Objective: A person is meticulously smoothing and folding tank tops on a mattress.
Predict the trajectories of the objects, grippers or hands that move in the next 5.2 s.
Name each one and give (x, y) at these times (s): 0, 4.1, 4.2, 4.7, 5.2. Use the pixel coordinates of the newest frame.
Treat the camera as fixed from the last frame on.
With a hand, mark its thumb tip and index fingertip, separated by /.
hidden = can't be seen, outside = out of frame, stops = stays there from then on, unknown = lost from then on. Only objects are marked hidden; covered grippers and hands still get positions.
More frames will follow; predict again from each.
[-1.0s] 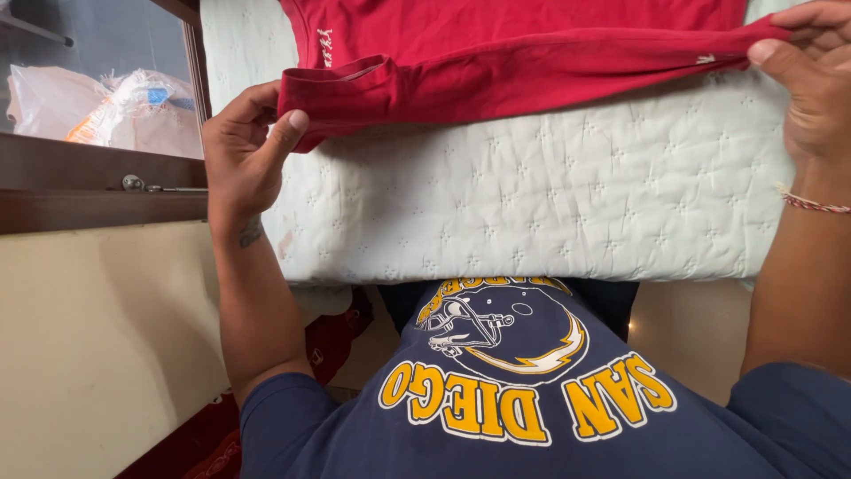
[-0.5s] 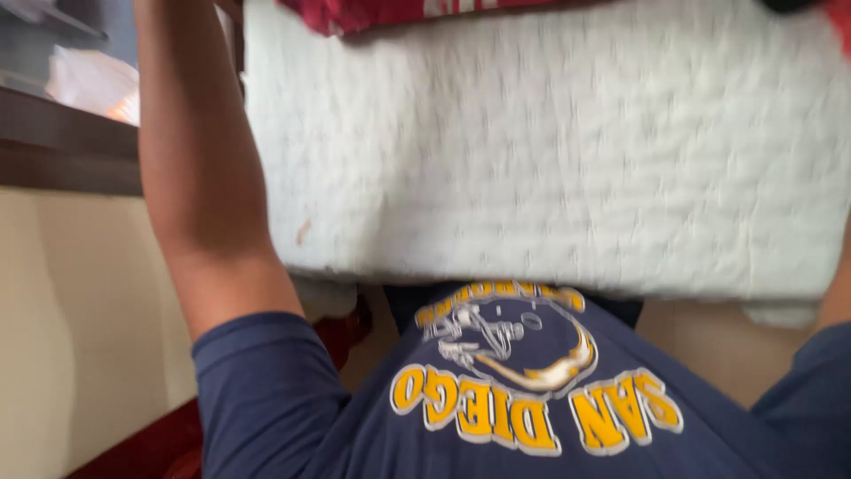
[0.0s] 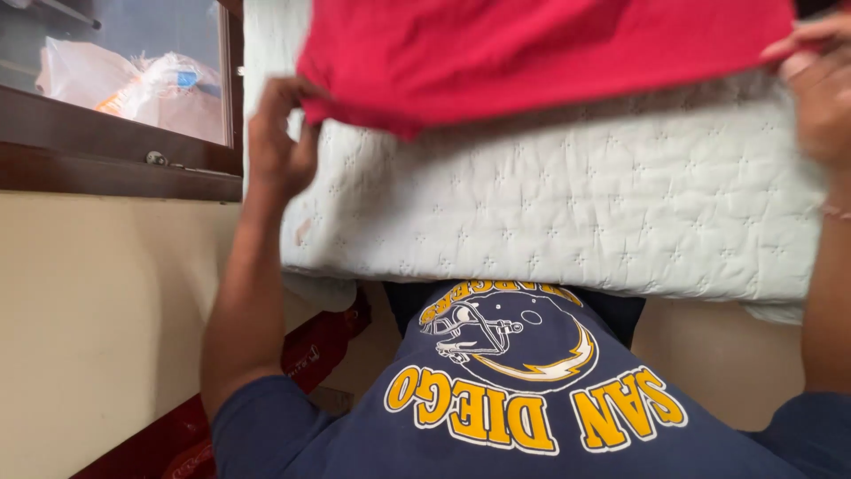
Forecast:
red sleeveless shirt: (539, 53) (531, 69) (531, 69) (473, 60) (527, 84)
right hand: (799, 40)/(777, 48) (717, 77)/(759, 64) (715, 127)/(760, 113) (726, 177)/(735, 209) (730, 114)/(784, 78)

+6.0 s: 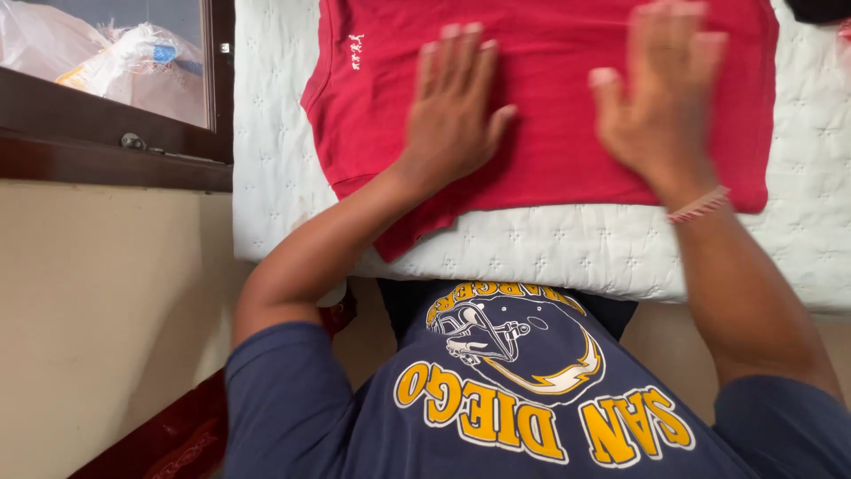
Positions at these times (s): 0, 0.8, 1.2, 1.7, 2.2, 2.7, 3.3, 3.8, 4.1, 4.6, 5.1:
left hand: (512, 107)/(488, 44) (454, 125)/(432, 61) (375, 129)/(340, 80) (399, 229)/(351, 152) (408, 276)/(387, 211) (375, 156)/(365, 112) (389, 184)/(375, 130) (440, 147)/(413, 81) (399, 156)/(346, 103) (484, 60)/outside (512, 46)/outside
right hand: (599, 79)/(636, 13) (563, 143)/(588, 70) unknown

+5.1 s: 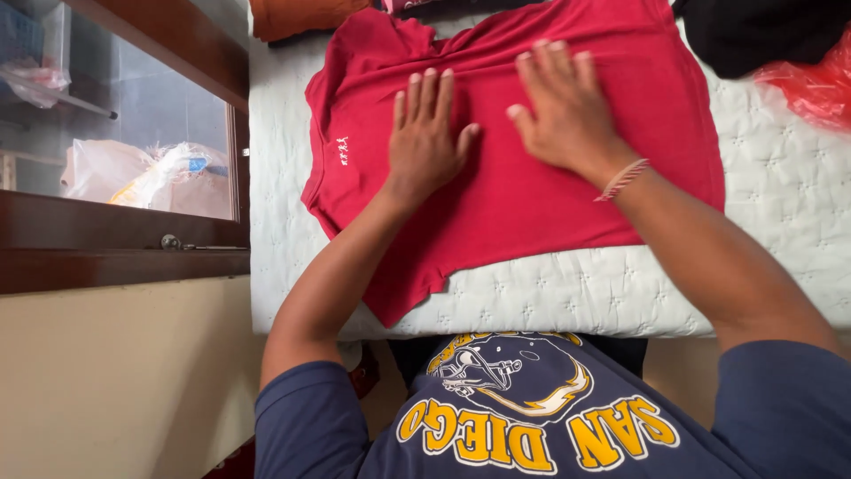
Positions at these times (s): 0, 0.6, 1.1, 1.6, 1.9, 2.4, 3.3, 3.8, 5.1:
left hand: (472, 124)/(444, 73) (466, 121)/(445, 93) (435, 28)/(425, 21) outside (505, 113)/(498, 77) (397, 121)/(361, 85) (379, 185)/(344, 144) (465, 224)/(437, 173) (402, 256)/(356, 212)
right hand: (516, 107)/(528, 52) (489, 124)/(492, 93) (494, 125)/(490, 93) (498, 118)/(520, 64) (514, 100)/(544, 51) (563, 75)/(603, 29) (599, 152)/(625, 91) (519, 220)/(534, 160) (609, 203)/(650, 138)

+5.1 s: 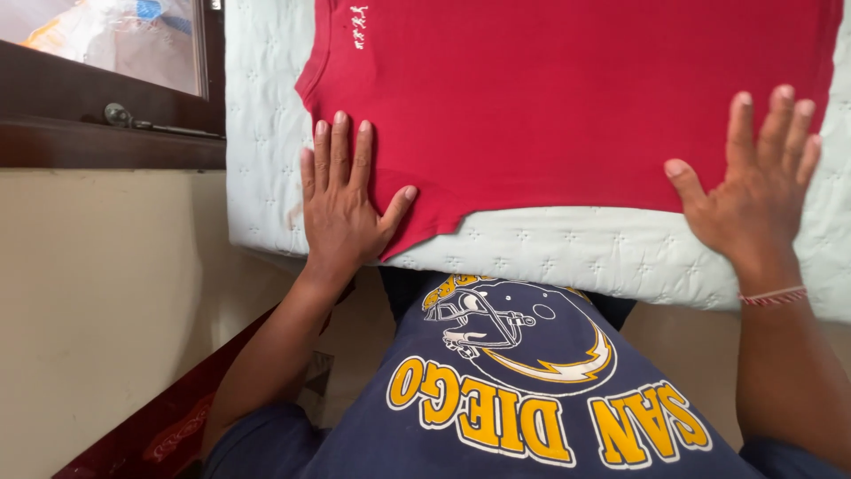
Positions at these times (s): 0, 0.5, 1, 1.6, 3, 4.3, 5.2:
left hand: (414, 186)/(365, 123) (380, 138)/(316, 79) (451, 98)/(424, 21) (433, 85)/(391, 10) (411, 185)/(386, 119) (513, 150)/(509, 69) (501, 145)/(490, 62)
right hand: (670, 164)/(747, 90) (714, 117)/(807, 55) (559, 101)/(588, 17) (684, 56)/outside (703, 175)/(760, 110) (544, 146)/(580, 57) (527, 139)/(555, 50)

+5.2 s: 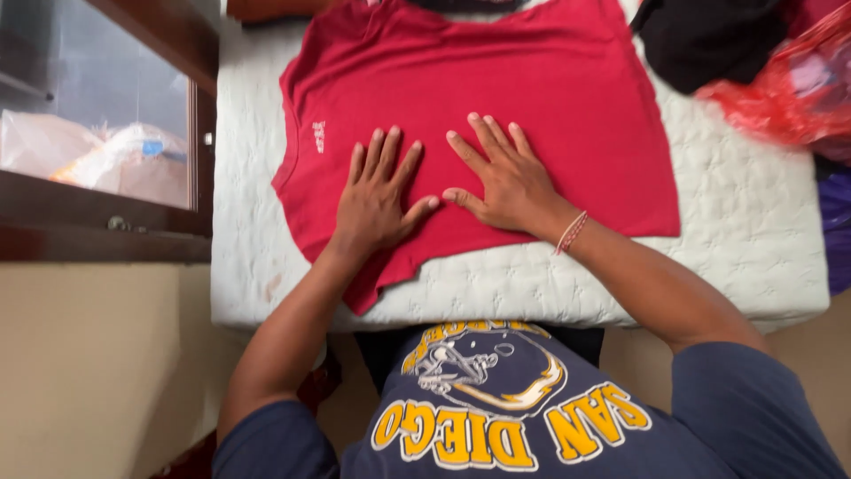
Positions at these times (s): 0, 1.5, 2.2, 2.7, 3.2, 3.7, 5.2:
red sleeveless shirt: (472, 126) (479, 141) (483, 97) (490, 101) (491, 138) stops
left hand: (435, 204)/(416, 145) (295, 232)/(312, 220) (318, 158)/(311, 166) (297, 146)/(301, 160) (296, 212)/(292, 221) (345, 143)/(319, 136) (331, 127)/(321, 132)
right hand: (452, 194)/(458, 131) (678, 202)/(662, 203) (655, 105)/(676, 83) (655, 107)/(677, 82) (661, 155)/(677, 139) (630, 118)/(641, 90) (605, 119)/(621, 114)

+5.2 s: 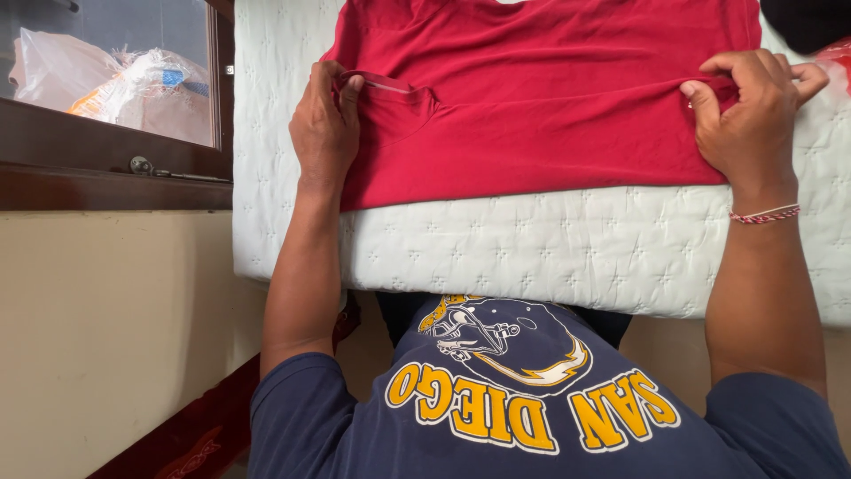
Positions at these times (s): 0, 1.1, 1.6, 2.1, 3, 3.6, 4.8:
red sleeveless shirt: (532, 100) (532, 94) (530, 89) (530, 89) (530, 89) (581, 82) (528, 96)
left hand: (351, 76)/(340, 80) (489, 175)/(483, 114) (515, 168)/(498, 103) (495, 179)/(479, 104) (379, 176)/(341, 113) (357, 78)/(335, 66) (384, 125)/(376, 93)
right hand: (683, 81)/(704, 78) (704, 72)/(764, 77) (675, 83)/(739, 42) (630, 136)/(680, 65) (599, 147)/(652, 62) (458, 93)/(461, 62) (397, 138)/(385, 86)

